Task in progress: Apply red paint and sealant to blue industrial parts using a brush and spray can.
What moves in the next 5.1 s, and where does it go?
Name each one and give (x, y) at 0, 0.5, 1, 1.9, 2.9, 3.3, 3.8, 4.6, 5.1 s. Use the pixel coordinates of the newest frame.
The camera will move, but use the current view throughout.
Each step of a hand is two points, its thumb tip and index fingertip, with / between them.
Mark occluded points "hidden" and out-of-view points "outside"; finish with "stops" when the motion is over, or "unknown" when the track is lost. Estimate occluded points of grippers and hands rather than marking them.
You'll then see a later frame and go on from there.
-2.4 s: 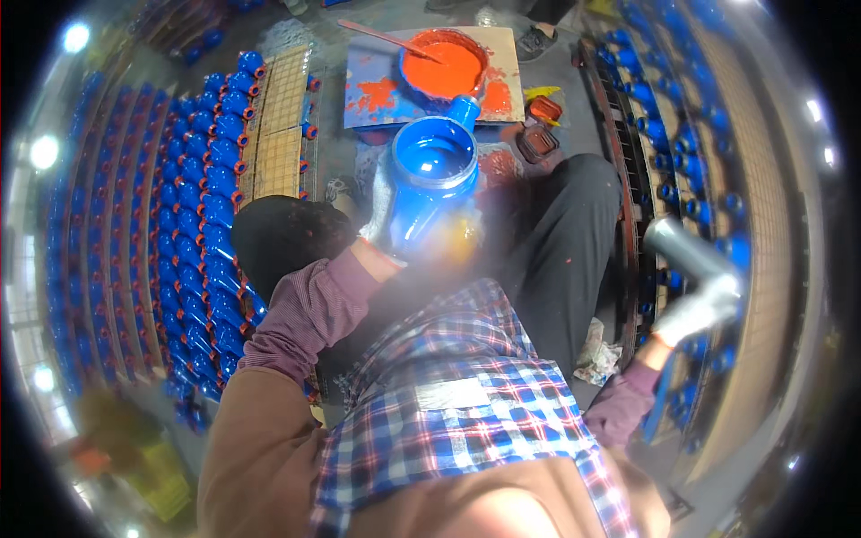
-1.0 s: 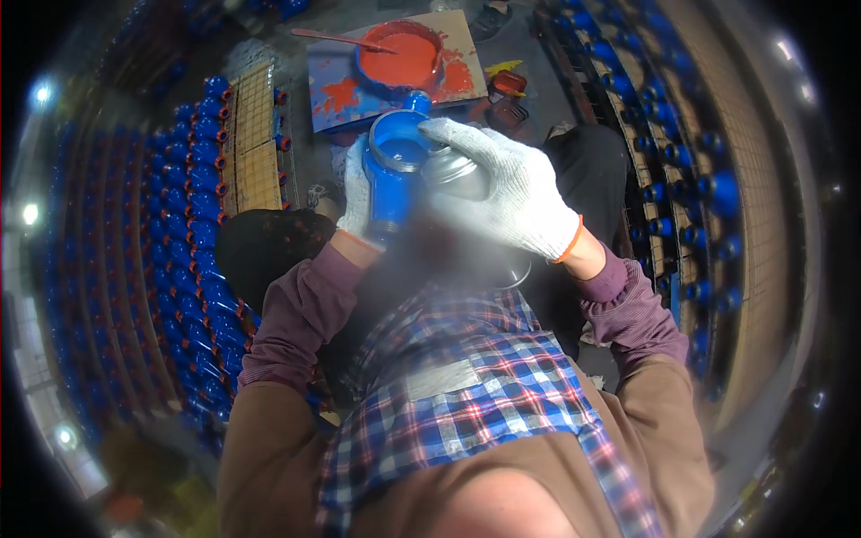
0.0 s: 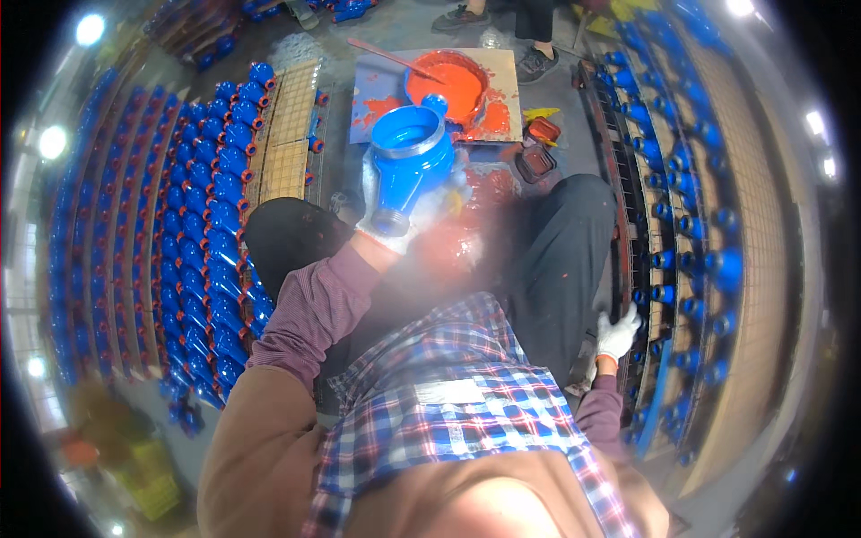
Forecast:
blue valve body: (409, 161) (422, 152) (346, 118) (379, 132) (444, 194) (417, 160) (412, 157) (427, 193) (423, 215)
yellow-handled paintbrush: (455, 199) (490, 153) (523, 112) (525, 117) (519, 112) (505, 191) (505, 208) (485, 105) (514, 142)
left hand: (380, 138)/(444, 134) (378, 132)/(452, 125) (290, 92)/(351, 85) (397, 168)/(370, 113) (428, 223)/(453, 194) (416, 159)/(405, 138) (365, 119)/(418, 126) (427, 220)/(434, 163) (434, 218)/(428, 198)
right hand: (607, 310)/(634, 303) (467, 208)/(460, 187) (528, 111)/(532, 107) (533, 109)/(528, 118) (502, 120)/(511, 106) (484, 200)/(490, 172) (501, 230)/(492, 206) (473, 97)/(489, 99) (516, 143)/(514, 128)

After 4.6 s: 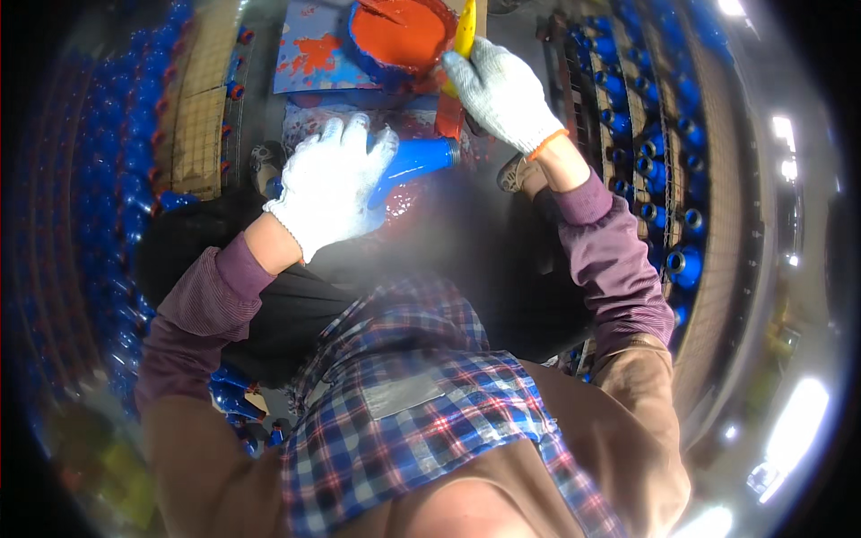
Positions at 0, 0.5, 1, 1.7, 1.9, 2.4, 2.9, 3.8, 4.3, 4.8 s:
blue valve body: (377, 168) (373, 197) (373, 203) (384, 158) (405, 180) (408, 201) (392, 222) (396, 192) (405, 216) (374, 227)
yellow-handled paintbrush: (457, 67) (500, 126) (510, 133) (600, 130) (570, 91) (473, 95) (524, 152) (561, 183) (601, 192) (554, 151)
left hand: (375, 199)/(386, 132) (390, 205)/(378, 174) (371, 184)/(426, 181) (318, 114)/(392, 113) (386, 133)/(412, 131) (391, 227)/(421, 159) (378, 180)/(395, 180) (395, 263)/(391, 125) (401, 257)/(419, 166) (358, 243)/(374, 167)
right hand: (447, 57)/(461, 59) (502, 128)/(503, 110) (513, 149)/(518, 125) (611, 143)/(611, 122) (587, 87)/(581, 76) (463, 83)/(474, 87) (517, 157)/(521, 142) (567, 196)/(573, 176) (601, 196)/(625, 172) (562, 162)/(573, 129)

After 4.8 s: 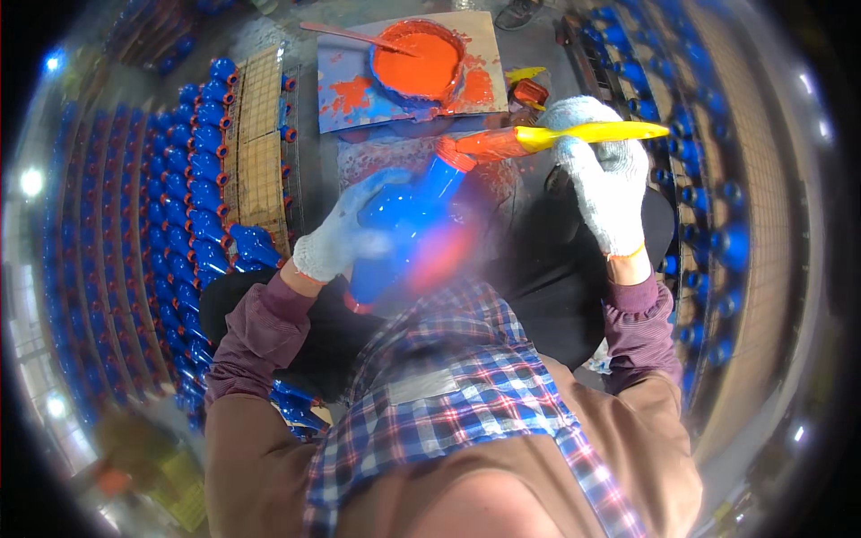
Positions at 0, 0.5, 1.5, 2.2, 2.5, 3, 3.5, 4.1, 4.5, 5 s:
blue valve body: (408, 231) (397, 203) (327, 131) (170, 195) (239, 201) (243, 204) stops
yellow-handled paintbrush: (545, 137) (551, 127) (528, 102) (459, 76) (457, 72) (450, 66) (453, 92) (669, 63) (684, 69) (677, 88)
left hand: (391, 244)/(405, 181) (350, 242)/(395, 173) (294, 114)/(345, 100) (164, 186)/(216, 125) (249, 185)/(260, 177) (274, 196)/(244, 205) (257, 210)/(258, 211) (283, 223)/(262, 220) (261, 222)/(243, 218) (201, 196)/(185, 188)
right hand: (556, 145)/(556, 112) (564, 137)/(562, 110) (533, 108)/(541, 87) (474, 86)/(444, 64) (468, 84)/(457, 64) (467, 76)/(456, 53) (452, 97)/(438, 84) (649, 89)/(647, 85) (674, 75)/(684, 84) (663, 117)/(672, 128)

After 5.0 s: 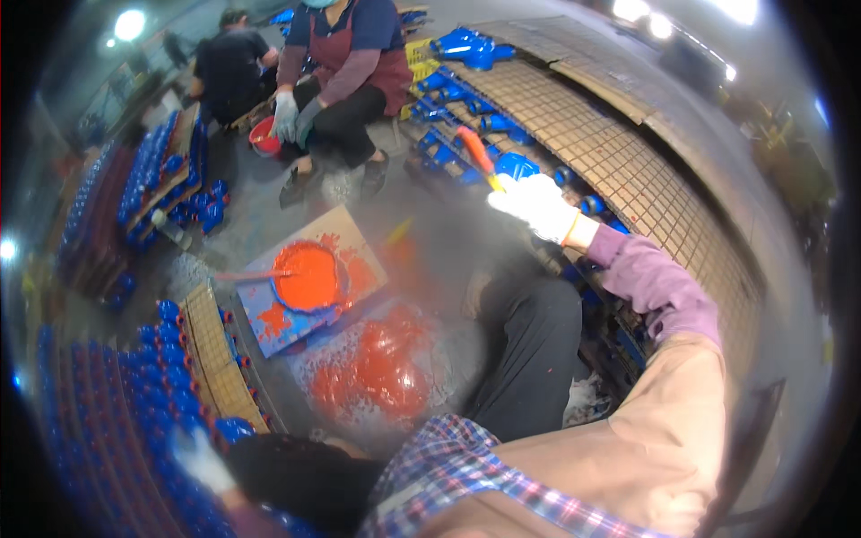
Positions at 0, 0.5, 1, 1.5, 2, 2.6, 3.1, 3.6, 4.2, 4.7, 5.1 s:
blue valve body: (517, 169) (360, 370) (284, 360) (277, 377) (296, 367) (354, 380) (310, 359) (305, 361) (327, 370) (336, 371) (345, 394)
yellow-handled paintbrush: (490, 175) (360, 250) (367, 262) (342, 268) (369, 262) (336, 304) (355, 325) (381, 358) (338, 266) (336, 297) (372, 296)
left hand: (194, 425)/(178, 420) (313, 328)/(377, 320) (246, 356)/(283, 337) (227, 380)/(264, 356) (323, 387)/(281, 348) (359, 415)/(364, 400) (330, 372)/(300, 346) (273, 348)/(302, 336) (339, 385)/(312, 350) (352, 390)/(323, 355) (319, 384)/(332, 374)
right hand: (490, 209)/(507, 208) (362, 299)/(373, 263) (379, 232)/(363, 249) (333, 273)/(340, 261) (366, 254)/(369, 259) (323, 293)/(334, 296) (350, 332)/(341, 319) (385, 373)/(369, 366) (323, 258)/(337, 252) (328, 300)/(333, 290) (379, 296)/(366, 285)

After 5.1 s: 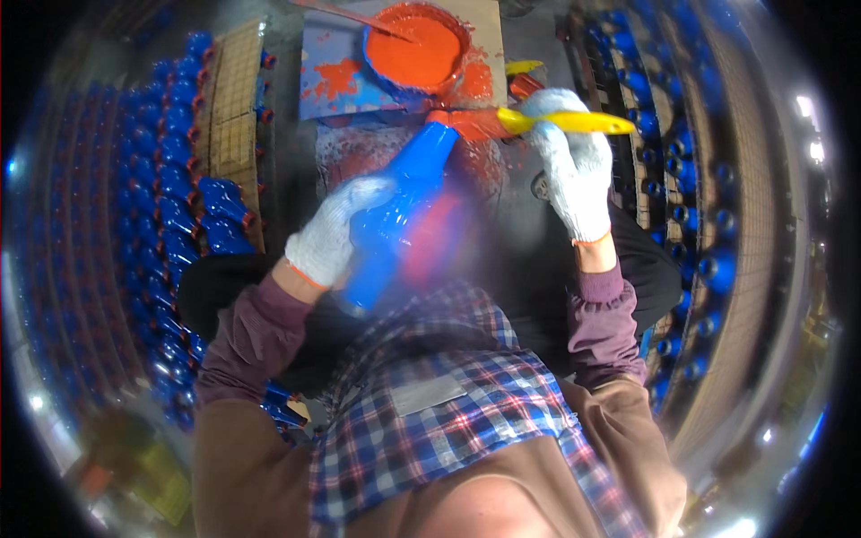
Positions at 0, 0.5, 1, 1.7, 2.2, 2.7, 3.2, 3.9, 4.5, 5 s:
blue valve body: (401, 215) (380, 197) (386, 155) (428, 199) (406, 229) (396, 200) (411, 208) (398, 173) (407, 185) (389, 177)
yellow-handled paintbrush: (527, 122) (517, 135) (593, 123) (493, 106) (532, 151) (525, 142) (575, 172) (525, 130) (505, 223) (542, 183)
left hand: (376, 188)/(394, 179) (392, 196)/(426, 176) (328, 134)/(396, 116) (423, 241)/(432, 167) (408, 197)/(424, 190) (397, 185)/(459, 181) (400, 276)/(406, 142) (390, 210)/(431, 157) (413, 238)/(408, 161) (391, 203)/(389, 138)
right hand: (536, 129)/(530, 106) (529, 144)/(529, 124) (608, 133)/(606, 111) (484, 93)/(495, 91) (532, 152)/(530, 138) (541, 155)/(538, 132) (595, 183)/(583, 169) (525, 111)/(529, 113) (493, 230)/(499, 216) (540, 194)/(550, 173)

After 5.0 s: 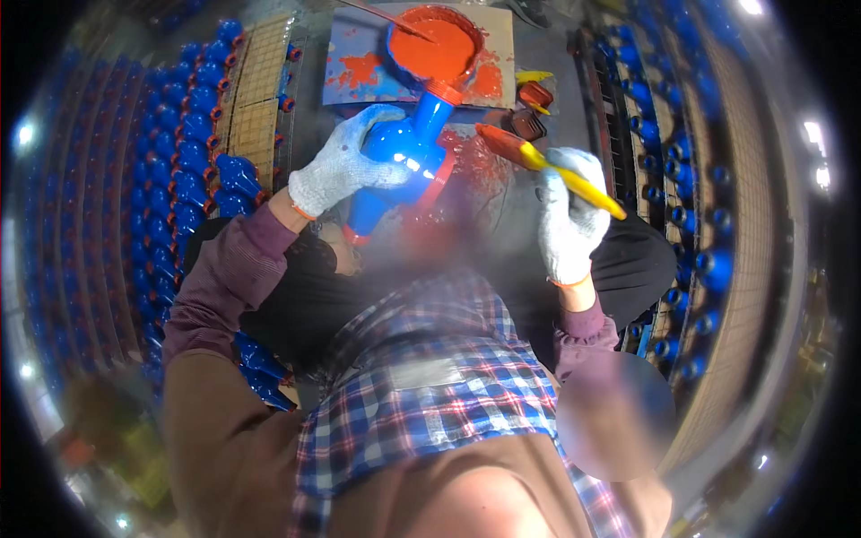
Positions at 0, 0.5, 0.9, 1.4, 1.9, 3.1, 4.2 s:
blue valve body: (401, 161) (377, 139) (338, 91) (211, 83) (240, 126) (239, 141) (239, 141)
blue valve body: hidden hidden hidden hidden hidden (722, 20) (391, 106)
yellow-handled paintbrush: (542, 163) (503, 110) (516, 100) (508, 45) (505, 15) outside (514, 59)
left hand: (402, 176)/(404, 121) (332, 94)/(391, 106) (300, 61)/(359, 55) (226, 71)/(236, 63) (268, 126)/(233, 134) (222, 200)/(205, 211) (311, 63)/(422, 69)
right hand: (540, 174)/(549, 153) (507, 136)/(517, 111) (522, 118)/(530, 93) (520, 58)/(517, 39) (511, 28)/(512, 14) (697, 6)/outside (532, 1)/(502, 8)

